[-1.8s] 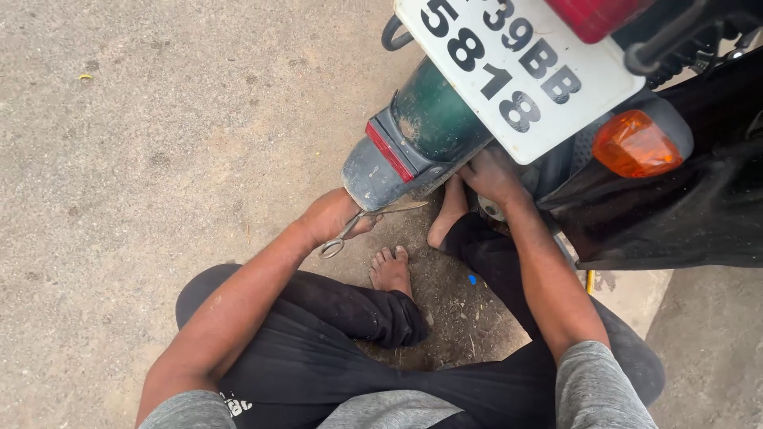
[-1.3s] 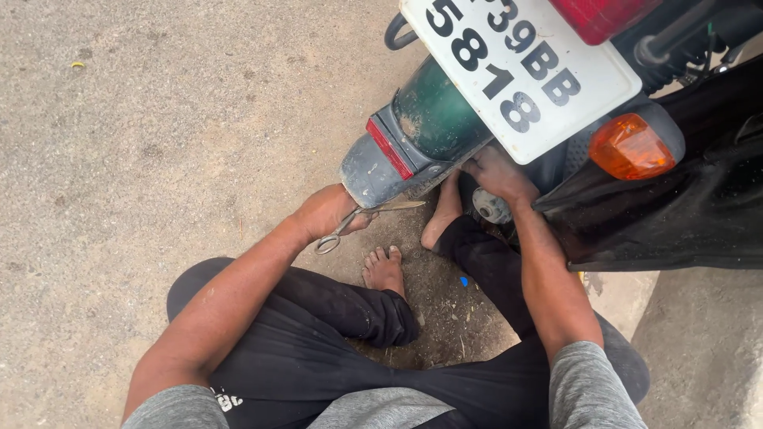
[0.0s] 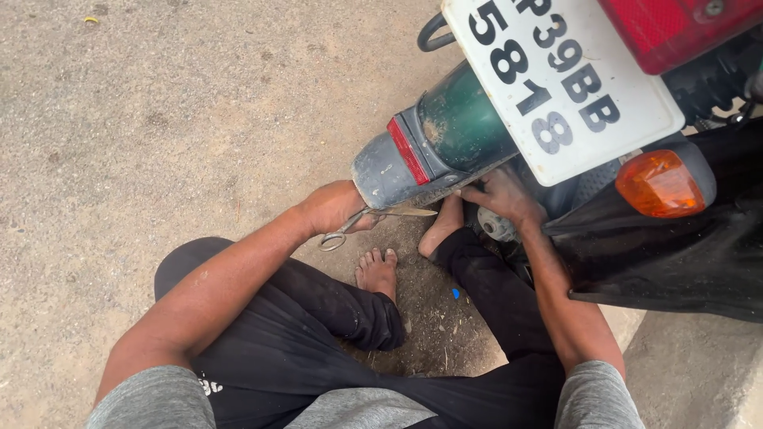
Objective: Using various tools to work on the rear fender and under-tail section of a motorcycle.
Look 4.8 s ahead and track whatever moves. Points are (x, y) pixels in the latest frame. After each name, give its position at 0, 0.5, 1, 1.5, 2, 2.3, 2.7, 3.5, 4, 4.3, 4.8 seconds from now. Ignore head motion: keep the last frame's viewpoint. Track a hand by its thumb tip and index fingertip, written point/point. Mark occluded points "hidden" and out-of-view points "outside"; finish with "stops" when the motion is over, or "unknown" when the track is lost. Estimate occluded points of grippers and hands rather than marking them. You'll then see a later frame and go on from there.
large metal scissors: (370, 211) (369, 212) (372, 209) (374, 209) (376, 209) (387, 218) (380, 207) (376, 202) (373, 195) (372, 192) (404, 231)
slim metal wrench: hidden (444, 202) (440, 249) (413, 292) stops
left hand: (368, 222)/(367, 209) (371, 225)/(374, 207) (371, 222)/(370, 206) (377, 223)/(378, 207) (391, 219)/(390, 205) (388, 230)/(392, 204) (378, 218)/(380, 195) (374, 213)/(368, 202) (377, 207)/(372, 208) (378, 207)/(375, 210) (414, 239)/(425, 204)
right hand: (460, 191)/(457, 173) (445, 198)/(447, 186) (451, 240)/(469, 224) (484, 184)/(452, 159) (484, 180)/(453, 153) (484, 180)/(457, 152) (481, 180)/(461, 151) (489, 179)/(465, 168) (481, 187)/(464, 158) (482, 184)/(466, 159) (478, 181)/(461, 154)

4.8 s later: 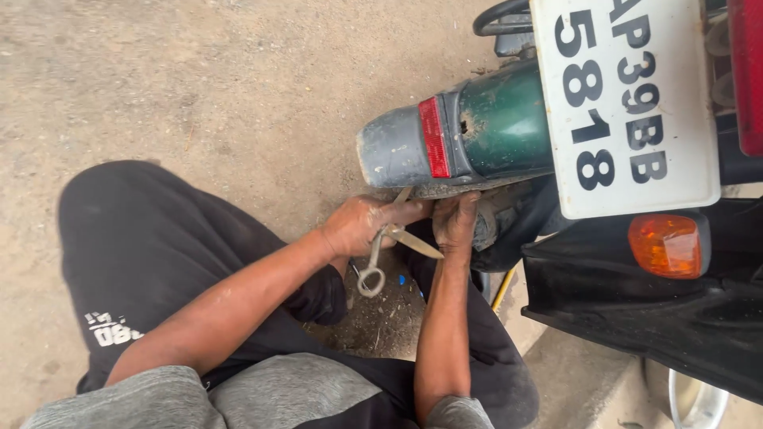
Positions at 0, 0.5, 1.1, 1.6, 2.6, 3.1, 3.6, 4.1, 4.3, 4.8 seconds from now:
large metal scissors: (389, 229) (369, 226) (379, 219) (374, 215) (362, 202) (364, 205) (363, 203) (371, 197) (366, 188) (365, 195)
slim metal wrench: (355, 272) (355, 272) (355, 272) (355, 272) (355, 272) (355, 272) (355, 272) (355, 272) (355, 272) (379, 237)
left hand: (397, 240)/(417, 207) (391, 225)/(393, 186) (386, 228)/(393, 196) (384, 227)/(380, 215) (368, 219)/(368, 200) (363, 223)/(370, 198) (363, 222)/(371, 195) (370, 212)/(365, 200) (367, 205)/(365, 190) (364, 214)/(361, 197)
right hand: (477, 200)/(461, 165) (481, 200)/(463, 162) (480, 196)/(467, 163) (478, 201)/(466, 169) (479, 197)/(469, 163) (480, 193)/(461, 161) (478, 191)/(461, 158) (451, 194)/(456, 176) (367, 264)/(375, 255) (371, 241)/(382, 232)

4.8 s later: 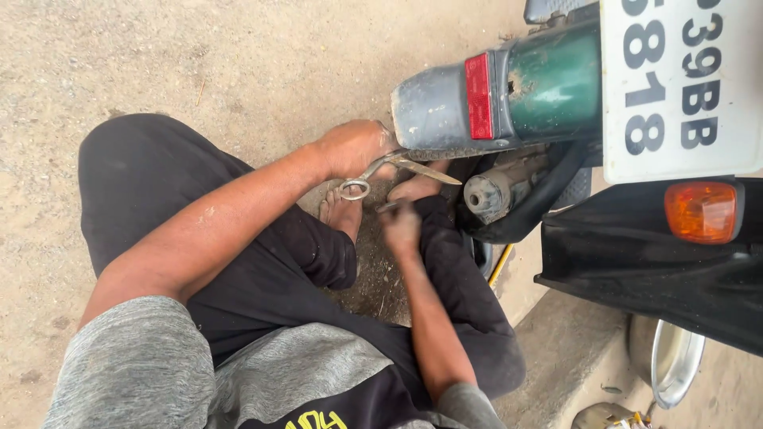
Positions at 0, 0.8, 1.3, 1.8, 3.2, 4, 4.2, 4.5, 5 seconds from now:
large metal scissors: (391, 158) (381, 157) (380, 154) (376, 163) stops
slim metal wrench: (391, 206) (519, 148) (468, 181) hidden hidden hidden (482, 162) (443, 169) (380, 181)
right hand: (383, 210)/(394, 202) (551, 144)/(551, 144) (479, 140)/(480, 130) (504, 137)/(525, 125) (516, 155)/(527, 143) (517, 148)/(526, 137) (500, 170)/(500, 167) (438, 188)/(445, 182) (522, 155)/(488, 121)

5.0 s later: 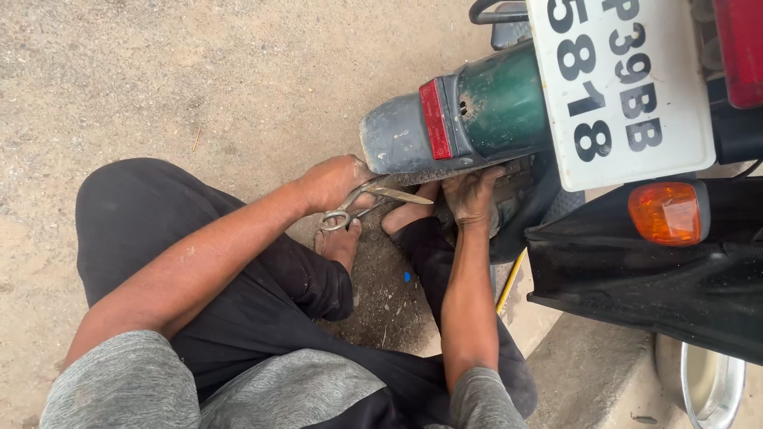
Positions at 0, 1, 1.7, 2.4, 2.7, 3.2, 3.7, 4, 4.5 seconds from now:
large metal scissors: (365, 188) (362, 181) (375, 198) (380, 198) (362, 199) (366, 195) stops
left hand: (370, 203)/(367, 191) (381, 189)/(386, 179) (373, 205)/(380, 188) (375, 211)/(369, 194) (360, 215)/(385, 169) (366, 211)/(384, 168) stops
right hand: (503, 172)/(469, 142) (490, 181)/(466, 146) (488, 181)/(467, 155) (492, 173)/(471, 143) (489, 167)/(466, 135) stops

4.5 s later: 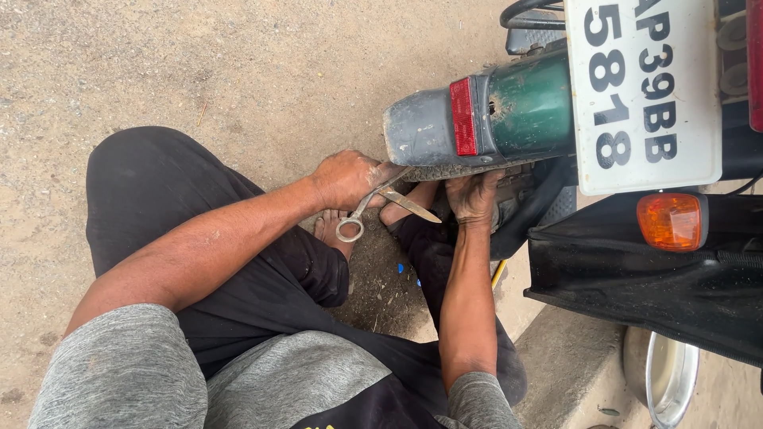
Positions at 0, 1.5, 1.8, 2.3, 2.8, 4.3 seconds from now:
large metal scissors: (381, 189) (392, 182) (377, 172) (380, 193) (406, 216) (386, 159)
left hand: (379, 206)/(402, 165) (403, 200)/(380, 183) (388, 185)/(377, 183) (400, 197)/(403, 176) (424, 211)/(420, 212) (403, 148)/(415, 158)
right hand: (500, 173)/(477, 143) (495, 181)/(477, 150) (496, 182)/(480, 152) (499, 180)/(480, 148) (502, 183)/(485, 145) (507, 194)/(492, 158)

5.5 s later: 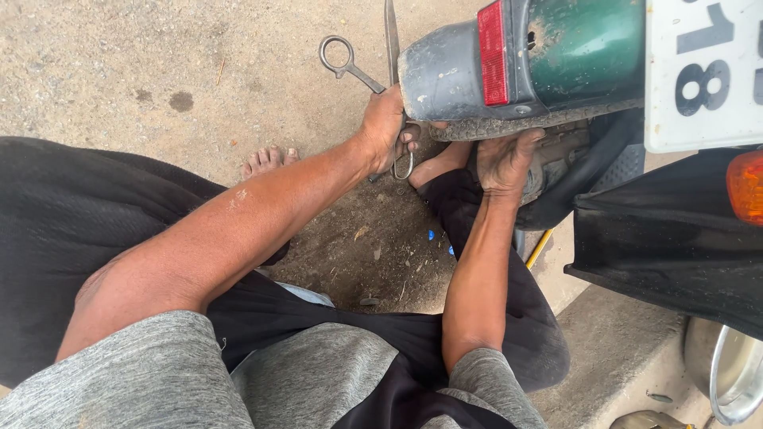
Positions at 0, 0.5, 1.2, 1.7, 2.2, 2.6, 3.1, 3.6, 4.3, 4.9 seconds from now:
large metal scissors: (395, 101) (392, 103) (393, 89) (383, 88) (387, 87) (386, 87) (383, 83) (386, 84) (382, 88) (381, 89)
slim metal wrench: (379, 175) (379, 175) (377, 173) (480, 153) hidden hidden hidden hidden hidden hidden
left hand: (415, 87)/(430, 96) (415, 90)/(428, 98) (412, 80)/(417, 99) (404, 75)/(408, 93) stops
right hand: (537, 138)/(521, 92) (536, 139)/(517, 94) (371, 193)/(365, 172) (505, 149)/(511, 148) (520, 121)/(542, 106) (509, 115)/(527, 95) (528, 119)/(547, 105) (560, 94)/(550, 81) (513, 109)/(508, 96) (519, 101)/(519, 87)

